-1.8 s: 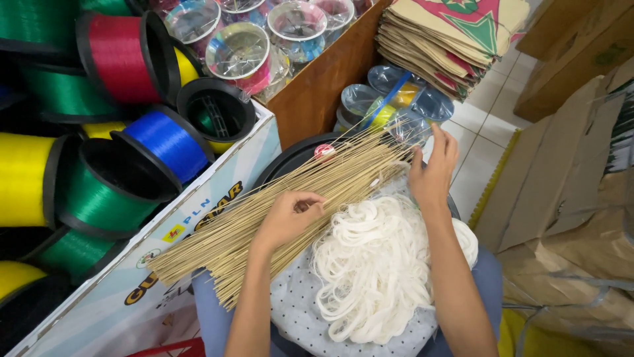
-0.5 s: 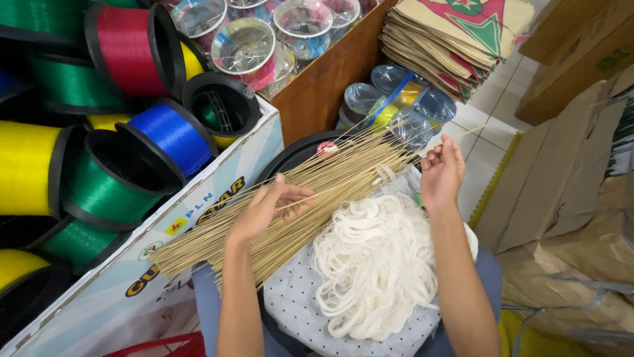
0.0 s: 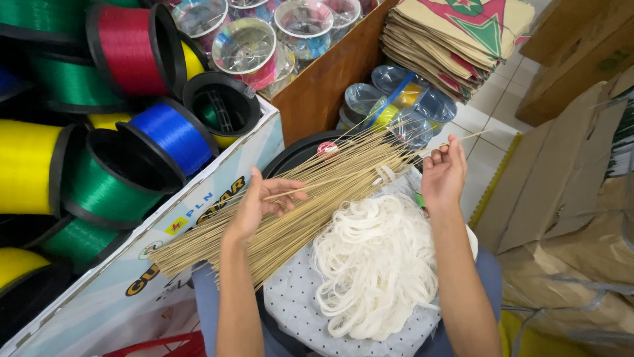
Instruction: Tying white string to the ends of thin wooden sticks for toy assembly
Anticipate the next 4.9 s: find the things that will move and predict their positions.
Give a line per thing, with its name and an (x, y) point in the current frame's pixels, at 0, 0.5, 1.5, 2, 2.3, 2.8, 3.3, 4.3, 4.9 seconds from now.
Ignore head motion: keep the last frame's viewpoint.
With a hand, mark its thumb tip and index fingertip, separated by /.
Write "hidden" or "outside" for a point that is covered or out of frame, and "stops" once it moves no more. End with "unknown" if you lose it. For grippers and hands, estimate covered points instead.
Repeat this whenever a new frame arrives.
thin wooden stick: (374, 166) (375, 165) (374, 164) (359, 182) hidden hidden hidden hidden hidden
left hand: (251, 165)/(303, 186) (240, 165)/(300, 186) (242, 165)/(300, 187) (280, 173)/(312, 204) (314, 214)/(319, 199) (321, 203)/(323, 188) (317, 200)/(323, 186) (323, 203)/(328, 190) (321, 200)/(330, 193)
right hand: (455, 140)/(451, 138) (455, 140)/(450, 138) (453, 140)/(447, 137) (417, 148)/(414, 146) (399, 158)/(401, 158) (380, 172)/(393, 160) (348, 189)/(350, 191) (352, 191)/(352, 188) (350, 195)/(354, 195)

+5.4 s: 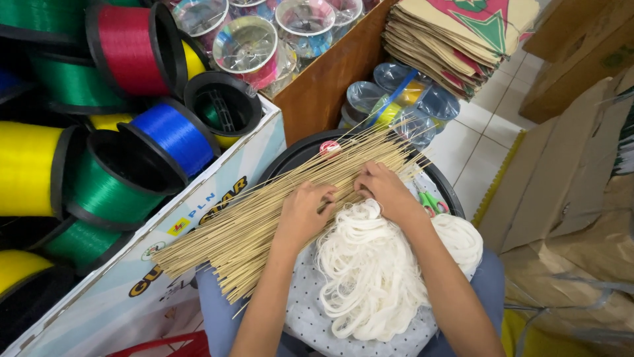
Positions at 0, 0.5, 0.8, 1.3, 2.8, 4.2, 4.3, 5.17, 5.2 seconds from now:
thin wooden stick: hidden hidden hidden hidden (355, 162) (340, 208) (353, 236) (320, 240) (320, 240)
left hand: (332, 208)/(337, 195) (331, 201)/(333, 193) (327, 197)/(329, 192) (325, 190)/(329, 185) (313, 178)/(296, 155) (294, 169)/(283, 148) (302, 170)/(292, 148) (328, 184)/(333, 180) (329, 184)/(334, 181)
right hand: (356, 193)/(359, 193) (361, 172)/(362, 171) (373, 161)/(374, 161) (387, 153)/(387, 149) (431, 142)/(428, 138) (375, 232)/(401, 177) (364, 223)/(389, 179) (378, 182)/(379, 187) (377, 186)/(379, 192)

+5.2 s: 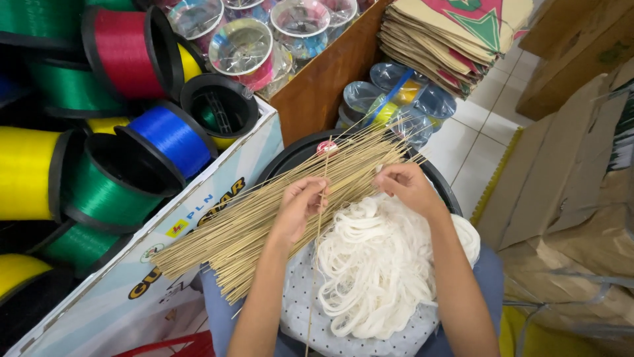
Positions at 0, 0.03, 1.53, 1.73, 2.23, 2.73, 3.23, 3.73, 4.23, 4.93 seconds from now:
strand of white string: (377, 178) (377, 178) (379, 169) (384, 165) (344, 188) (382, 173) (349, 198) (365, 194) (403, 170) (343, 195)
left hand: (325, 183)/(329, 179) (326, 183)/(330, 180) (330, 181)/(335, 175) (331, 183)/(336, 175) (340, 191)/(344, 183) (349, 207)/(353, 200) (348, 197)/(352, 194) (353, 205)/(357, 203) (345, 202)/(351, 200) (342, 199)/(347, 195)
right hand: (374, 181)/(375, 186) (373, 184)/(375, 190) (379, 171)/(385, 170) (384, 165)/(391, 165) (349, 190)/(342, 187) (412, 145)/(411, 143) (361, 178)/(352, 151) (371, 185)/(372, 184) (461, 141)/(464, 140) (347, 197)/(344, 196)

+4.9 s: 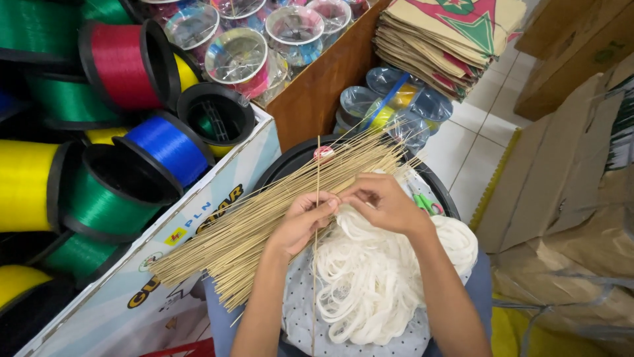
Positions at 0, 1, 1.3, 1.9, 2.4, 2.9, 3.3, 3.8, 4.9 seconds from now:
thin wooden stick: (316, 240) (315, 241) (314, 240) (323, 235) (323, 231) (327, 229) (328, 230) (337, 228) (333, 227)
strand of white string: (339, 198) (339, 202) (338, 196) (352, 172) (347, 177) (347, 180) (348, 183) (350, 180) (347, 177)
left hand: (338, 202)/(343, 199) (336, 199)/(341, 199) (334, 200)/(338, 197) (328, 199)/(340, 180) (332, 193)/(338, 183) (338, 190)/(342, 182) (345, 193)/(344, 183) (347, 190)/(346, 174) (346, 188)/(344, 172)
right hand: (342, 200)/(339, 200) (397, 158)/(402, 128) (339, 196)/(331, 192) (362, 163)/(360, 160) (356, 167)/(354, 166) (349, 176)/(346, 175) (353, 178)/(349, 178) (351, 176)/(347, 177) (345, 172)/(341, 172)

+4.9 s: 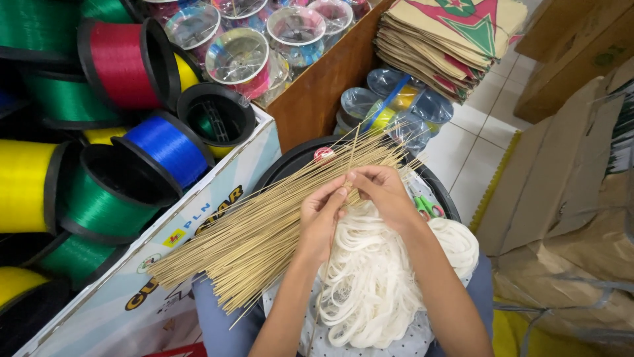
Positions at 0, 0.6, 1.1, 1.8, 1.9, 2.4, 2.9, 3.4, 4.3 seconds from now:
thin wooden stick: (335, 230) (337, 218) (329, 217) (326, 219) (326, 220) (332, 224) (332, 222) (327, 220) (322, 216)
strand of white string: (349, 179) (351, 158) (342, 164) (342, 167) (342, 168) (353, 167) (355, 164) (342, 174) (339, 161)
left hand: (348, 191)/(346, 175) (349, 169)/(349, 159) (336, 175)/(336, 164) (337, 177)/(336, 166) (336, 176)/(334, 164) (353, 186)/(352, 176) (347, 185)/(349, 173) (341, 179)/(342, 167) (332, 171)/(333, 163)
right hand: (347, 175)/(343, 174) (350, 153)/(344, 150) (341, 162)/(340, 159) (345, 173)/(344, 169) (344, 174)/(342, 169) (354, 160)/(354, 158) (364, 163)/(354, 155) (344, 176)/(339, 179) (350, 164)/(347, 151)

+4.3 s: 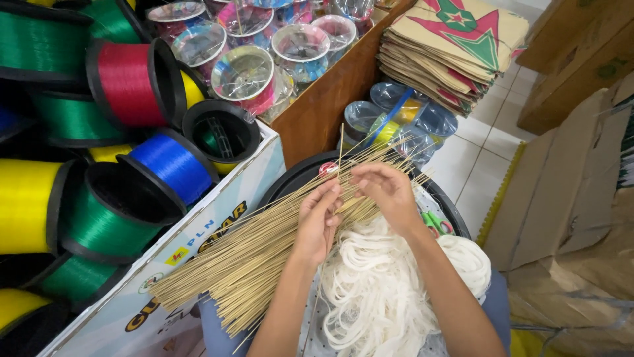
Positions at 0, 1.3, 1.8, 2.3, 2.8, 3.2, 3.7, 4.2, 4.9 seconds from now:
right hand: (357, 181)/(354, 168) (346, 202)/(343, 198) (366, 179)/(372, 181) (350, 185)/(346, 187) (347, 195)/(348, 194) (349, 185)/(352, 181) (355, 178)/(363, 169) (355, 182)/(355, 174) (354, 187)/(350, 181)

